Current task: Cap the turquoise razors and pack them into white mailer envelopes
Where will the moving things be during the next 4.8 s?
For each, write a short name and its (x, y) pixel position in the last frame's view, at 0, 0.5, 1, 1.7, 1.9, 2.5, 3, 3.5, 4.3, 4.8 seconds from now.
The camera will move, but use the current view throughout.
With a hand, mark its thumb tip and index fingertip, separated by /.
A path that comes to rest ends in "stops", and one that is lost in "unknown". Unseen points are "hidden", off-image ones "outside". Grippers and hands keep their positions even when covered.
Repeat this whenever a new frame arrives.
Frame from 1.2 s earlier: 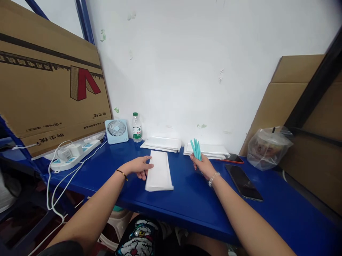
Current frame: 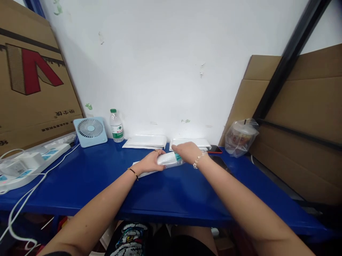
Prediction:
white mailer envelope: (159, 163) (151, 150) (148, 148) (160, 151) (151, 154) (163, 125) (147, 136) stops
white mailer envelope: (191, 142) (191, 142) (191, 142) (191, 142) (191, 142) (191, 142) (185, 143) (163, 150) (149, 142) (130, 123)
bunch of turquoise razors: hidden hidden hidden hidden hidden hidden hidden hidden (174, 164) (163, 165)
left hand: (164, 168)/(167, 156) (156, 146)/(154, 137) (150, 144)/(149, 136) (165, 163)/(164, 139) (156, 161)/(164, 146) (140, 138)/(139, 134) (147, 143)/(144, 141) (164, 151)/(160, 144) (147, 122)/(142, 120) (132, 102)/(128, 100)
right hand: (180, 154)/(175, 152) (207, 133)/(200, 125) (229, 163)/(222, 156) (157, 150)/(170, 129) (158, 145)/(159, 129) (182, 120)/(182, 126) (182, 145)/(180, 139) (177, 154)/(173, 148) (170, 168)/(168, 159) (169, 170)/(167, 160)

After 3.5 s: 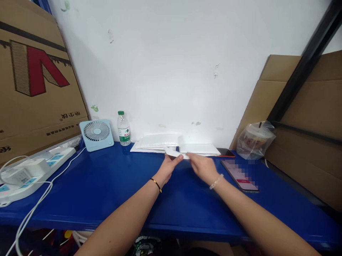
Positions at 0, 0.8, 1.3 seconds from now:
white mailer envelope: (179, 154) (176, 148) (162, 128)
bunch of turquoise razors: hidden (188, 169) (176, 170)
left hand: (180, 155)/(172, 148) (165, 125)/(158, 122) (153, 104)/(145, 101)
right hand: (193, 158)/(187, 152) (185, 173)/(181, 164) (185, 176)/(180, 165)

